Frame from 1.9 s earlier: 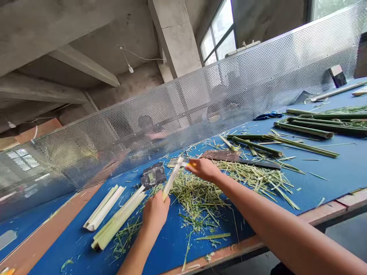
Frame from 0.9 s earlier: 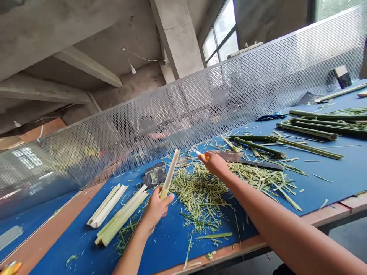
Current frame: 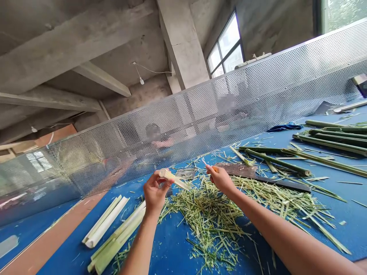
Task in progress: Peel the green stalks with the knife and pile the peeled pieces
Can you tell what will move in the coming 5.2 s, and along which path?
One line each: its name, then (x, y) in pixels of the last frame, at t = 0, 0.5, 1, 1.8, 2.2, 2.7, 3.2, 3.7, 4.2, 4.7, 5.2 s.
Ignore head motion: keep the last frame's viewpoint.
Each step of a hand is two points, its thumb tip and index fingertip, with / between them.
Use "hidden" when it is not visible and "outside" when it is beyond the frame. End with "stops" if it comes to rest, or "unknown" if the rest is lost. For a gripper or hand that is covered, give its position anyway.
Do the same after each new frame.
yellow utility knife: (210, 169) (201, 178) (201, 182) (201, 187) (198, 190) (198, 193) (199, 197) (199, 197) (203, 195) (208, 197) (208, 197)
pale peeled stalk piece: (174, 180) (175, 183) (179, 200) (177, 210) (182, 212) (184, 215) (184, 209) (123, 234) (118, 235) stops
left hand: (173, 178)/(169, 173) (170, 180)/(165, 177) (156, 177)/(161, 172) (169, 189)/(162, 169) (166, 187)/(161, 169) (172, 192)/(168, 174) (160, 182)/(155, 173) (106, 255)/(101, 253) (86, 253)/(101, 241) (118, 218)/(137, 196) (82, 233)/(105, 207)
right hand: (207, 165)/(208, 175) (196, 175)/(201, 185) (194, 182)/(201, 190) (194, 186)/(204, 193) (198, 193)/(204, 197) (197, 195)/(205, 200) (196, 199)/(206, 204) (197, 198)/(206, 204) (202, 195)/(207, 196) outside/(110, 273) unknown

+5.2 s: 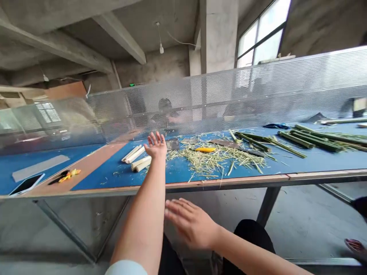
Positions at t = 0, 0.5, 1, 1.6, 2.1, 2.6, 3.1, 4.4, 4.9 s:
green stalk with pale cut end: hidden (264, 135) (252, 137) (190, 134) (187, 128) (190, 130) (187, 131) (186, 133) (180, 125)
left hand: (142, 139)/(152, 132) (200, 141)/(195, 138) (179, 162)/(176, 163) (179, 126)/(179, 128) (189, 136)/(187, 133) (191, 139)/(188, 137) (190, 138)/(189, 138) (183, 141)/(185, 138) (179, 127)/(175, 130)
right hand: (177, 233)/(165, 217) (210, 177)/(209, 178) (264, 144)/(271, 145) unknown

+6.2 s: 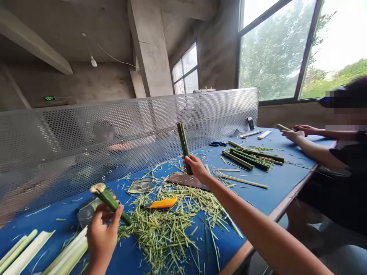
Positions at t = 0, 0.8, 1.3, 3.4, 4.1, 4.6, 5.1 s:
green stalk with pale cut end: (111, 203) (95, 218) (92, 212) (122, 207) (171, 234) (163, 198) (122, 204)
split green stalk half: (185, 148) (138, 212) (136, 203) (190, 167) (187, 169) (201, 163) (198, 164)
split green stalk half: (183, 148) (131, 218) (132, 209) (188, 234) (188, 234) (166, 195) (120, 189)
left hand: (122, 206)/(115, 202) (127, 219)/(124, 223) (116, 210)/(108, 205) (131, 210)/(129, 210) (180, 235)/(182, 231) (164, 205)/(163, 198) (118, 183)/(119, 185)
right hand: (184, 156)/(183, 159) (147, 222)/(146, 218) (149, 218)/(154, 218) (192, 163)/(186, 168) (188, 165)/(185, 170) (198, 161)/(194, 165) (195, 164)/(192, 168)

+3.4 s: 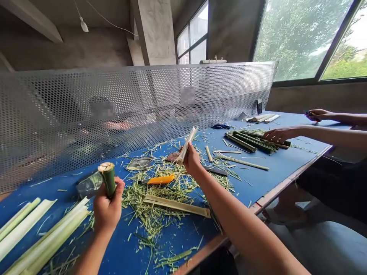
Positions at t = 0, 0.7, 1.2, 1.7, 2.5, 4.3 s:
green stalk with pale cut end: (108, 180) (162, 207) (149, 174) (108, 176) (138, 156) hidden
split green stalk half: (187, 145) (184, 148) (199, 142) (196, 143) (144, 154) (185, 160)
split green stalk half: (177, 206) (177, 206) (157, 169) (105, 161) (133, 158) hidden
left hand: (122, 184)/(120, 184) (172, 209)/(174, 205) (157, 181)/(156, 173) (105, 156)/(109, 159) (145, 167)/(140, 159) (105, 207)/(111, 202)
right hand: (189, 142)/(183, 146) (186, 144)/(181, 149) (197, 140)/(192, 144) (193, 142)/(189, 147) (144, 176)/(143, 168) (205, 163)/(207, 156)

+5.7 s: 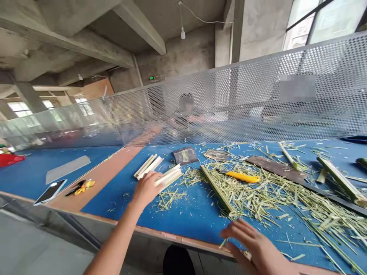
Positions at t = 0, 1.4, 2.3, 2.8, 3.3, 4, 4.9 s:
yellow utility knife: (242, 177) (242, 177) (243, 161) (257, 183) (235, 198) (234, 202) (245, 192)
split green stalk half: (217, 190) (225, 184) (200, 184) (213, 181) (225, 179) (228, 185) (235, 193)
left hand: (163, 185)/(163, 180) (211, 193)/(212, 177) (207, 171)/(202, 168) unknown

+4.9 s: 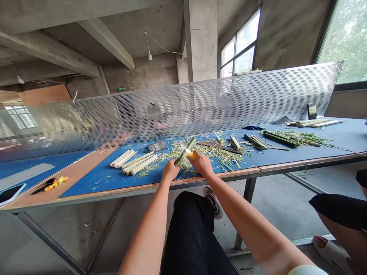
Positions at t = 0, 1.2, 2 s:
yellow utility knife: (190, 153) (193, 154) (188, 160)
split green stalk half: (184, 153) (158, 148) (183, 150)
left hand: (181, 165)/(181, 163) (161, 153)/(164, 156) (181, 162)/(180, 164)
right hand: (188, 156)/(192, 155) (195, 158)/(196, 156) (184, 161)/(191, 163)

